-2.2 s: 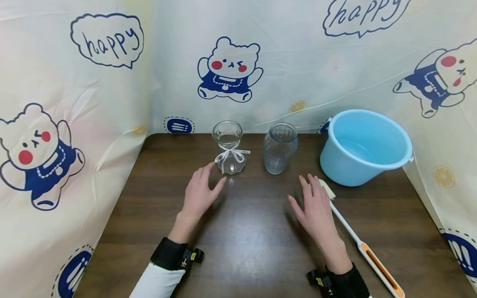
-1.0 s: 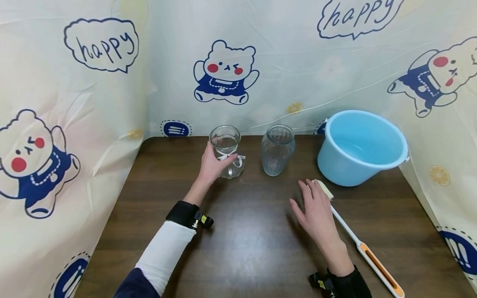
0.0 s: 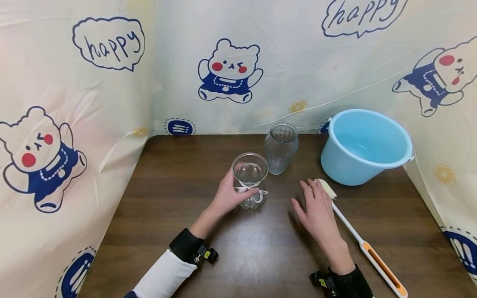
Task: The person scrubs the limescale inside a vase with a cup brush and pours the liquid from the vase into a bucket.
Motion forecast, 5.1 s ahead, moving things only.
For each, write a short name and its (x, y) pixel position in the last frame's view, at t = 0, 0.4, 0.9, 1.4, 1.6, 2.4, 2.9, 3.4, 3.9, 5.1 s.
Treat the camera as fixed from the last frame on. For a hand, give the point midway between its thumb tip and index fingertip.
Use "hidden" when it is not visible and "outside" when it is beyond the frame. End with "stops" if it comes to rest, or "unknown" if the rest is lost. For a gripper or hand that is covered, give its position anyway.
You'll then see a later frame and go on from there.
clear glass vase with white ribbon: (250, 182) (264, 196) (269, 204) stops
white and orange cup brush: (360, 241) (360, 241) (360, 241) (360, 241) (360, 241) (360, 241) (360, 241) (361, 237) (363, 224) (396, 166)
left hand: (246, 177) (260, 191) (265, 198) (239, 188) (222, 178) (209, 177) (209, 176) (209, 176) (208, 180) (209, 181)
right hand: (291, 192) (292, 193) (290, 194) (296, 194) (298, 193) (317, 196) (345, 223) (345, 228) (347, 218) (361, 172)

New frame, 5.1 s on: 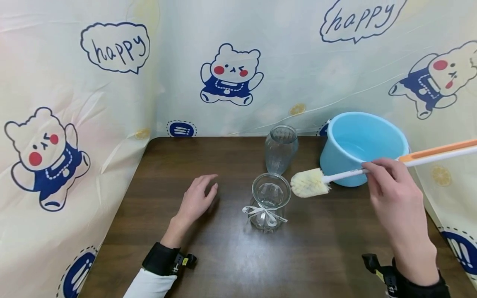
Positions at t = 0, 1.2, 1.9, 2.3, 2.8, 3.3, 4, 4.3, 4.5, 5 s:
white and orange cup brush: (391, 164) (310, 155) (289, 172) (282, 181) (285, 178) (290, 178) (283, 174) stops
left hand: (210, 182) (207, 183) (208, 182) (208, 183) (208, 183) (208, 183) (209, 184) (214, 184) (218, 186) (242, 190)
right hand: (359, 171) (290, 172) (270, 192) (265, 199) (266, 197) (286, 181) (309, 182) (310, 182) (311, 182) (306, 176)

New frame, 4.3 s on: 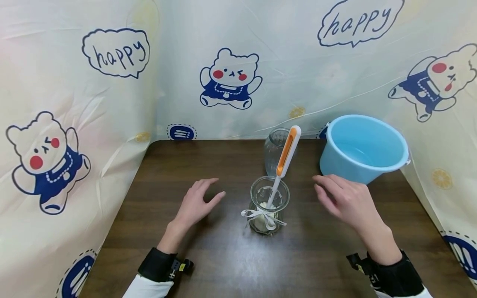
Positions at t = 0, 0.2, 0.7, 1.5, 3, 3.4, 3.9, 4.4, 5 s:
white and orange cup brush: (279, 176) (279, 176) (279, 176) (279, 176) (280, 174) (276, 180) (280, 179) (272, 189) (272, 182)
left hand: (214, 187) (217, 189) (241, 193) (265, 199) stops
right hand: (308, 185) (309, 185) (304, 179) (287, 169) (273, 156) (269, 164) (272, 163) (258, 174) (259, 168)

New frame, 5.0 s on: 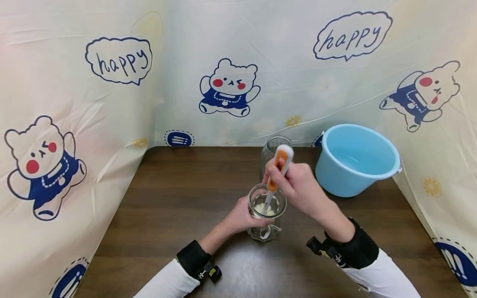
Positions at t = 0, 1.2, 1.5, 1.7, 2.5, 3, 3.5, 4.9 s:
white and orange cup brush: (273, 186) (264, 193) (280, 178) (273, 183) (280, 175) (273, 183) (276, 181) (285, 178)
right hand: (259, 173) (250, 182) (269, 161) (262, 170) (269, 162) (260, 176) (264, 169) (274, 165)

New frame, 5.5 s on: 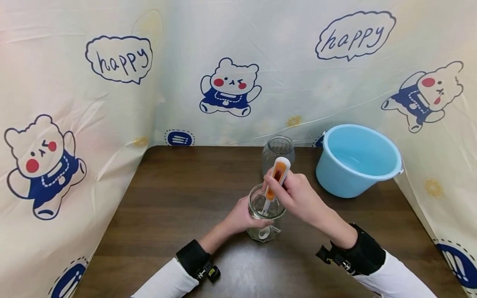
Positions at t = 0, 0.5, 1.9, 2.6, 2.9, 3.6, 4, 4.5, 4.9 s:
white and orange cup brush: (271, 194) (288, 175) (269, 188) (279, 181) (275, 187) (274, 190) (283, 183) (273, 192) (282, 185)
right hand: (260, 182) (278, 160) (257, 180) (267, 171) (260, 176) (260, 178) (273, 169) (265, 177) (272, 171)

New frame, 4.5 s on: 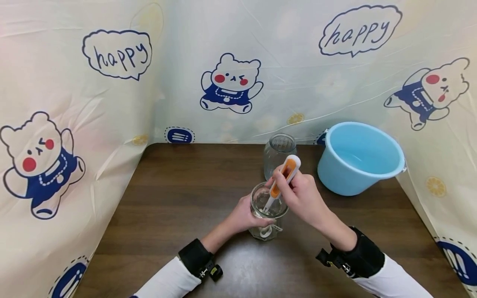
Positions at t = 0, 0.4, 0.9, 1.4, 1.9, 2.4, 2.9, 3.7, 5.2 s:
white and orange cup brush: (276, 191) (286, 184) (268, 195) (278, 187) (281, 190) (277, 193) (274, 192) (281, 189) (285, 186)
right hand: (268, 176) (275, 170) (254, 188) (264, 182) (266, 178) (264, 181) (261, 185) (268, 177) (273, 174)

